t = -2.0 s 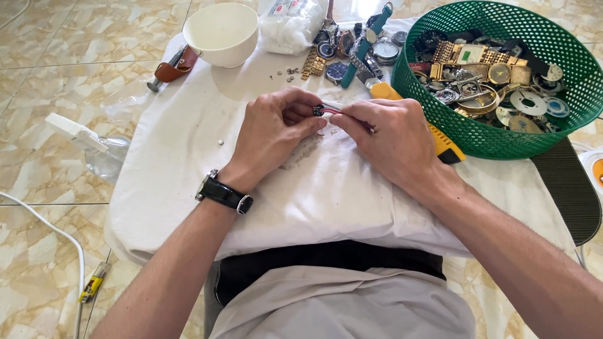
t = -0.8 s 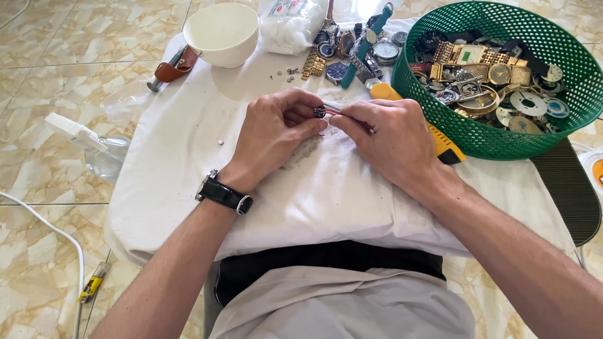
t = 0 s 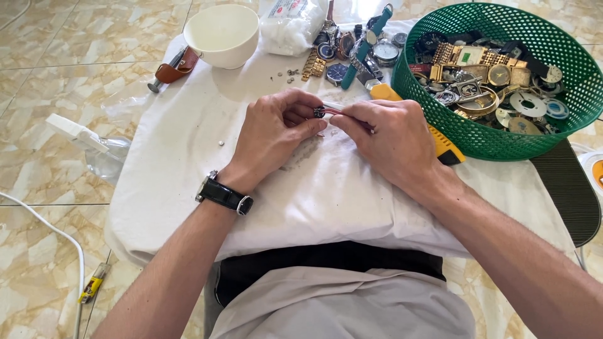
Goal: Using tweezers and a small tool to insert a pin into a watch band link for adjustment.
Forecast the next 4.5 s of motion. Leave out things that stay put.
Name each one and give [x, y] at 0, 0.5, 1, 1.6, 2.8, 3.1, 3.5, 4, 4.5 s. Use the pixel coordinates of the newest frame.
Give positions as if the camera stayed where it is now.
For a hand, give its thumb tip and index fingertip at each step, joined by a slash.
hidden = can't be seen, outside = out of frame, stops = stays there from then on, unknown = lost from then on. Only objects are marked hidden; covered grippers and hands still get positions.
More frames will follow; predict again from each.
small black watch movement: [319, 112] [319, 113] [318, 111] [308, 98] [311, 100] stops
red curved tweezers: [348, 117] [348, 118] [349, 114] [370, 108] [359, 127] [359, 128] [356, 124] stops
left hand: [328, 126]/[322, 107] [328, 128]/[322, 108] [325, 126]/[321, 107] [320, 110]/[309, 91] [321, 111]/[313, 94] stops
right hand: [338, 115]/[338, 113] [339, 116]/[337, 116] [339, 112]/[339, 111] [359, 112]/[362, 96] [361, 127]/[366, 130] [358, 126]/[362, 129] [357, 124]/[361, 126] stops

